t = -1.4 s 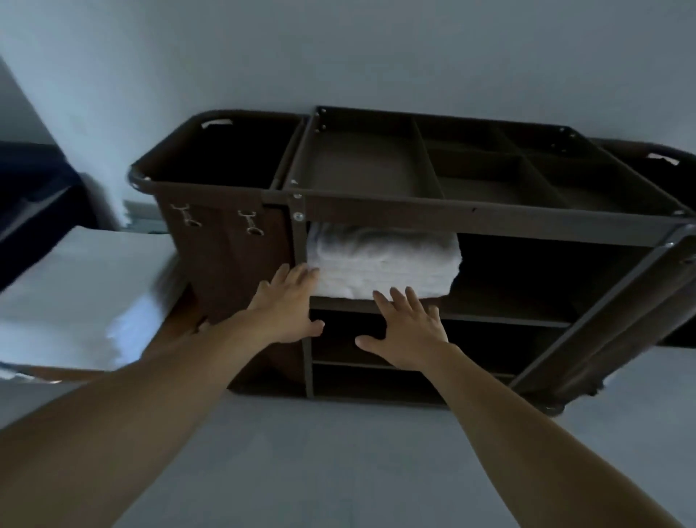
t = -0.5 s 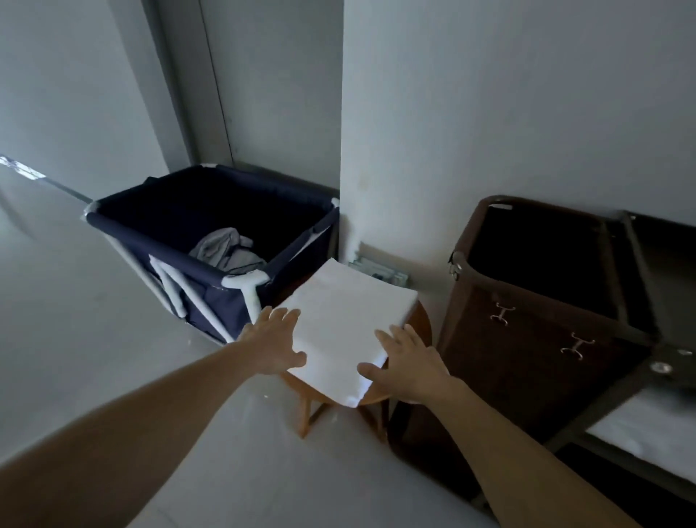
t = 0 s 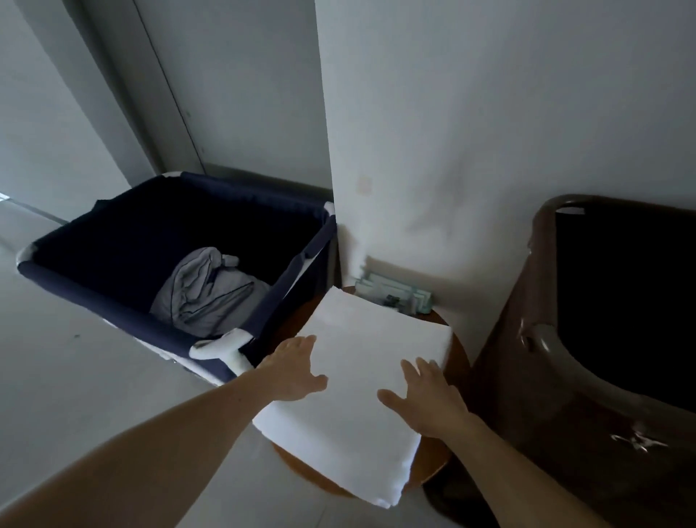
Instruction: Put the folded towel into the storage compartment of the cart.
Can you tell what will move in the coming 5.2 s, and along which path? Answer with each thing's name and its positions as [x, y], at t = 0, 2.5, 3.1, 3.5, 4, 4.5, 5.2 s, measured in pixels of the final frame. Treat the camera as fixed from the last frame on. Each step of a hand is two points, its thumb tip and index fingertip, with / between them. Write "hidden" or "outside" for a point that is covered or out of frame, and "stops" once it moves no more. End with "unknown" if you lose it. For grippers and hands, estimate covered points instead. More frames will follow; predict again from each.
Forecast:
stack of folded white towels: [357, 386] hidden [357, 396] [363, 373] [359, 430] outside hidden

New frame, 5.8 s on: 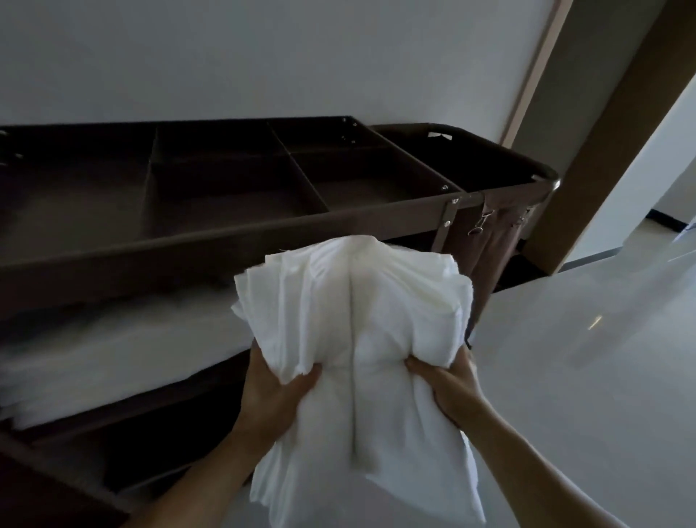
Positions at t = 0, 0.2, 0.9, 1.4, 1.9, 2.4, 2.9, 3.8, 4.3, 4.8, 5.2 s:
stack of folded white towels: [357, 370] [365, 342] [345, 332] [368, 332] [355, 330] [364, 323] [363, 324] [351, 323] [370, 328] [347, 299] [345, 300]
left hand: [323, 366]/[281, 318] [342, 339]/[302, 313] [300, 276]/[252, 272] [364, 308]/[347, 265] [350, 302]/[326, 274] [349, 300]/[328, 274] [287, 356]/[248, 341] [275, 378]/[282, 380] [335, 313]/[333, 315] [269, 304]/[265, 313] [307, 294]/[278, 259]
right hand: [408, 360]/[427, 321] [403, 330]/[415, 299] [368, 261]/[384, 256] [392, 264]/[401, 242] [357, 291]/[371, 250] [400, 416]/[392, 360] [451, 330]/[424, 326] [438, 338]/[410, 339] [419, 317]/[412, 321] [373, 255]/[389, 244] [380, 302]/[371, 259]

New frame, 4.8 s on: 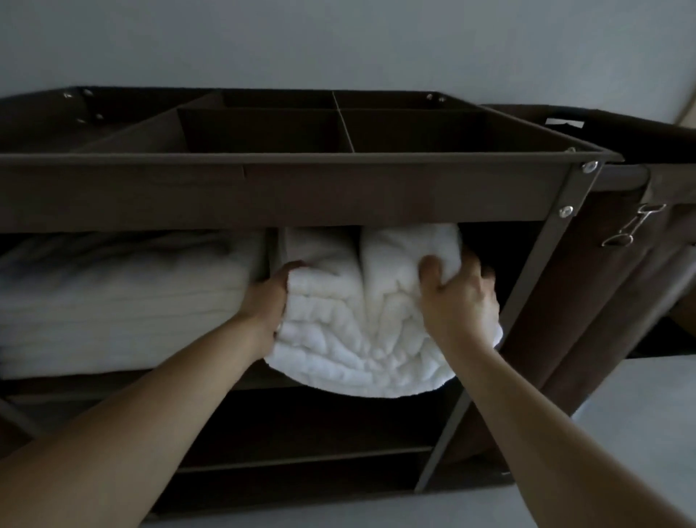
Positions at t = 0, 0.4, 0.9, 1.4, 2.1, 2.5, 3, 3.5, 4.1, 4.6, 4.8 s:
stack of folded white towels: [375, 310] [369, 308] [366, 298] [381, 273] [415, 265] [417, 259] [419, 261] [388, 269] [379, 274] [366, 273] [368, 270]
left hand: [232, 284]/[245, 301] [313, 289]/[284, 232] [301, 401]/[337, 320] [327, 340]/[323, 259] [231, 358]/[235, 264] [252, 330]/[266, 263] [225, 368]/[247, 283] [339, 324]/[330, 250] [344, 316]/[313, 279] [355, 270]/[323, 228] [355, 269]/[323, 228]
right hand: [432, 256]/[463, 246] [432, 328]/[427, 259] [444, 390]/[409, 309] [443, 298]/[422, 247] [327, 360]/[299, 284] [322, 349]/[301, 286] [321, 347]/[301, 286] [334, 328]/[359, 259] [386, 278]/[392, 246] [390, 261]/[421, 226] [392, 260]/[420, 226]

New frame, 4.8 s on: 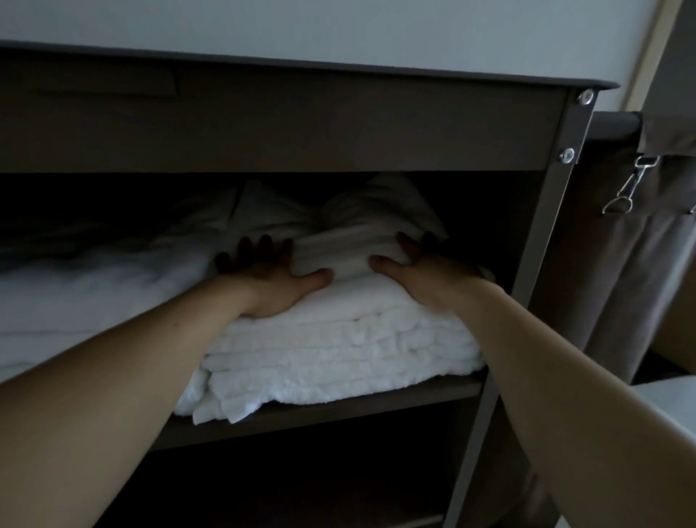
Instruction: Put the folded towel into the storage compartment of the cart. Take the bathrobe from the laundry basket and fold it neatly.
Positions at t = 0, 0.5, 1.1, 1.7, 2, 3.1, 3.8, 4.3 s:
stack of folded white towels: [343, 310] [355, 333] [355, 333] [355, 333] [355, 333] hidden hidden hidden
left hand: [329, 272]/[290, 238] [305, 287]/[259, 255] outside unknown
right hand: [372, 258]/[398, 231] [352, 279]/[368, 243] outside/[127, 250] unknown

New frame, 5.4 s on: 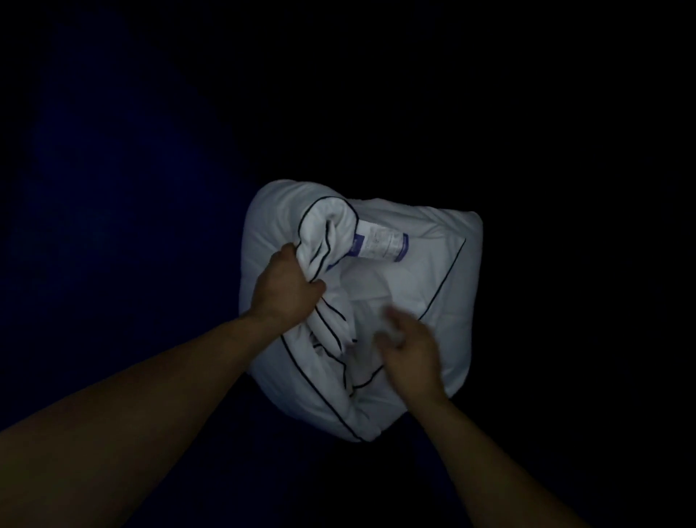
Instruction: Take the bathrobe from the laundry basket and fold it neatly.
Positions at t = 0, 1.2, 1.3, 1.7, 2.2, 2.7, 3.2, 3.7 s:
white bathrobe with dark piping: [361, 299] [371, 304] [375, 302] [585, 445] hidden hidden hidden hidden
left hand: [321, 280]/[307, 258] [369, 284]/[348, 284] [366, 279]/[351, 283] [429, 285]/[414, 254] unknown
right hand: [371, 334]/[378, 308] [428, 297]/[434, 303] [423, 296]/[422, 296] [584, 314]/[565, 294] unknown

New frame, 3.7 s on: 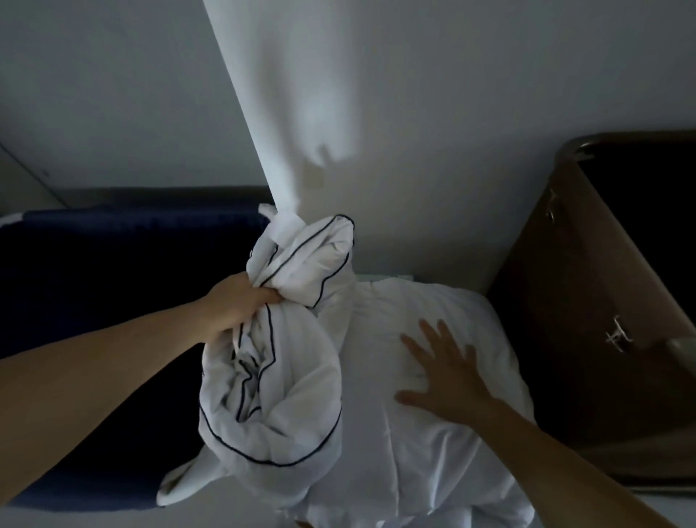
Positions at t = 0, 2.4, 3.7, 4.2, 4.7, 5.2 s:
white bathrobe with dark piping: [353, 386] [406, 397] [416, 389] [407, 396] [352, 409] [362, 413]
left hand: [284, 297]/[285, 285] [450, 320]/[424, 317] [449, 316]/[455, 284] [334, 336]/[330, 355] [339, 345]/[304, 308] [378, 361]/[369, 318]
right hand: [394, 397]/[405, 333] [520, 434]/[504, 417] [472, 384]/[533, 382] [457, 383]/[491, 366] [425, 409]/[443, 398] [394, 379]/[418, 338]

